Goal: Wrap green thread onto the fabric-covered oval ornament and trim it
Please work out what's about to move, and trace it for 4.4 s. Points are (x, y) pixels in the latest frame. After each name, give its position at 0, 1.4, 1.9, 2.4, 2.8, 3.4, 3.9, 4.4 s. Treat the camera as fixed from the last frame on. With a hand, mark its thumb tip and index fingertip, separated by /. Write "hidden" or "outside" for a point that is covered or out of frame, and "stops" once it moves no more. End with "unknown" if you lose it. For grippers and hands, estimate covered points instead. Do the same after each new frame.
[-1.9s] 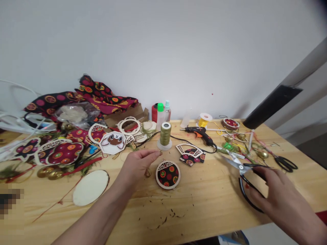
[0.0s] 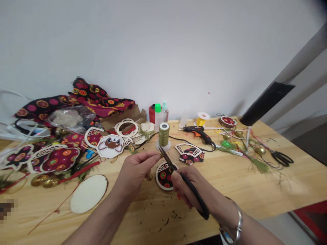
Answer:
large black-handled scissors: (183, 178) hidden (234, 191) (237, 174) stops
bundle of green thread: (155, 160) (145, 149) (145, 148) (146, 149) (147, 150) (147, 149) (149, 152) (151, 153)
left hand: (161, 154)/(162, 156) (149, 146)/(148, 147) (149, 145)/(149, 147) (150, 145)/(150, 147) (150, 146)/(149, 148) (150, 146)/(150, 148) (152, 147)/(153, 150) (154, 149)/(155, 154)

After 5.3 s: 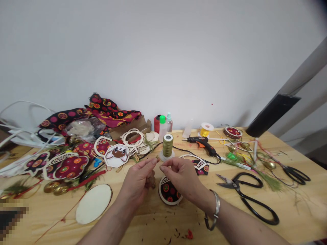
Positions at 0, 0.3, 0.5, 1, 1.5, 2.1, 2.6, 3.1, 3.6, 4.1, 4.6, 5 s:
bundle of green thread: (155, 163) (155, 164) (155, 164) (156, 165) (157, 164) (159, 165) (160, 166) (161, 166) (163, 164) (164, 165) (171, 157) (169, 163)
left hand: (157, 159)/(157, 162) (158, 159)/(156, 163) (158, 159)/(155, 164) (159, 160)/(158, 164) (160, 161)/(160, 165) (163, 164)/(165, 166) (164, 166)/(166, 168) (164, 165)/(166, 168) (160, 161)/(168, 164) (162, 163)/(168, 163) (148, 157)/(149, 151) (157, 162)/(161, 150)
right hand: (162, 167)/(161, 171) (162, 169)/(160, 175) (161, 171)/(160, 177) (160, 172)/(158, 177) (163, 164)/(163, 160) (164, 165)/(165, 167) (162, 166)/(161, 162) (163, 166)/(164, 168) (168, 159)/(169, 162) (171, 156)/(171, 160) (178, 151)/(178, 154) (173, 156)/(174, 160)

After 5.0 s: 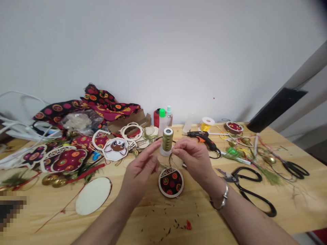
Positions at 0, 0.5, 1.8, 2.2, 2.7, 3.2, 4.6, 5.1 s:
bundle of green thread: (169, 157) (167, 159) (158, 155) (156, 157) (152, 155) (151, 157) (154, 165) (158, 157)
left hand: (157, 156)/(161, 144) (164, 160)/(172, 161) (156, 156)/(159, 160) (154, 157)/(157, 160) (146, 150)/(145, 152) (135, 145)/(134, 145) (148, 148)/(147, 152) (158, 153)/(162, 154)
right hand: (173, 150)/(174, 154) (172, 150)/(173, 154) (166, 158)/(156, 150) (160, 165)/(155, 159) (164, 158)/(164, 164) (168, 154)/(167, 159) (171, 153)/(170, 157) (167, 160)/(165, 163)

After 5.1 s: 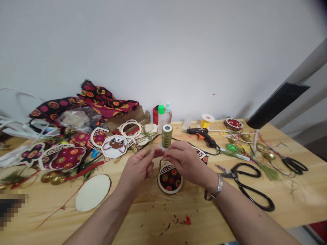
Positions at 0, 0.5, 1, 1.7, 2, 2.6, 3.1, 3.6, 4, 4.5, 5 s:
large black-handled scissors: (243, 180) (243, 180) (243, 180) (243, 180) (243, 180) (243, 180) (243, 180) (246, 179) (246, 180) (226, 198) (184, 179)
left hand: (157, 150)/(161, 151) (164, 157)/(164, 164) (162, 154)/(164, 158) (159, 152)/(159, 155) (160, 153)/(157, 159) (163, 154)/(161, 161) (161, 151)/(160, 156) stops
right hand: (166, 156)/(164, 159) (165, 156)/(165, 158) (171, 149)/(166, 147) (162, 159)/(165, 161) (165, 155)/(168, 158) (166, 155)/(167, 158) (225, 162)/(223, 160) (250, 188)/(239, 173) (252, 186)/(239, 170) (217, 212)/(207, 196) (175, 179)/(185, 196)

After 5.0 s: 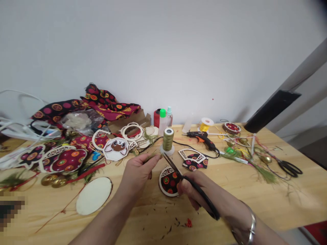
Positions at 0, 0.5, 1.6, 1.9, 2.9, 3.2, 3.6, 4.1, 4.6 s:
large black-handled scissors: (187, 181) (184, 178) (184, 177) (185, 176) (255, 181) (255, 176) (249, 181) stops
bundle of green thread: (156, 156) (158, 158) (158, 158) (158, 158) (149, 150) (150, 150) stops
left hand: (161, 156)/(161, 159) (165, 158)/(165, 161) (166, 159)/(166, 162) (166, 158)/(166, 162) (155, 149)/(152, 154) stops
right hand: (178, 181)/(187, 198) (174, 178)/(181, 192) (174, 182)/(185, 194) (175, 179)/(186, 193) (253, 181)/(257, 189) (255, 178)/(262, 187) (233, 155)/(237, 162) (187, 140)/(186, 143) (180, 150)/(180, 153)

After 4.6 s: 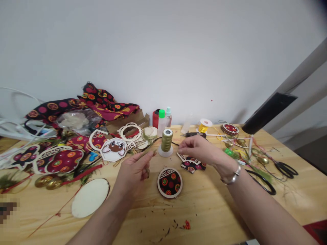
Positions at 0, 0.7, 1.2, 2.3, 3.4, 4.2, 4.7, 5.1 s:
bundle of green thread: (150, 151) (149, 151) (145, 151) (148, 152) (157, 157) (155, 156) (152, 155) (150, 153)
left hand: (154, 152)/(152, 157) (153, 152)/(153, 154) (149, 149)/(149, 154) (152, 150)/(151, 154) (162, 156)/(158, 164) (161, 155)/(156, 164) (158, 154)/(152, 163) (155, 151)/(149, 160)
right hand: (179, 151)/(179, 155) (177, 89)/(179, 92) unknown

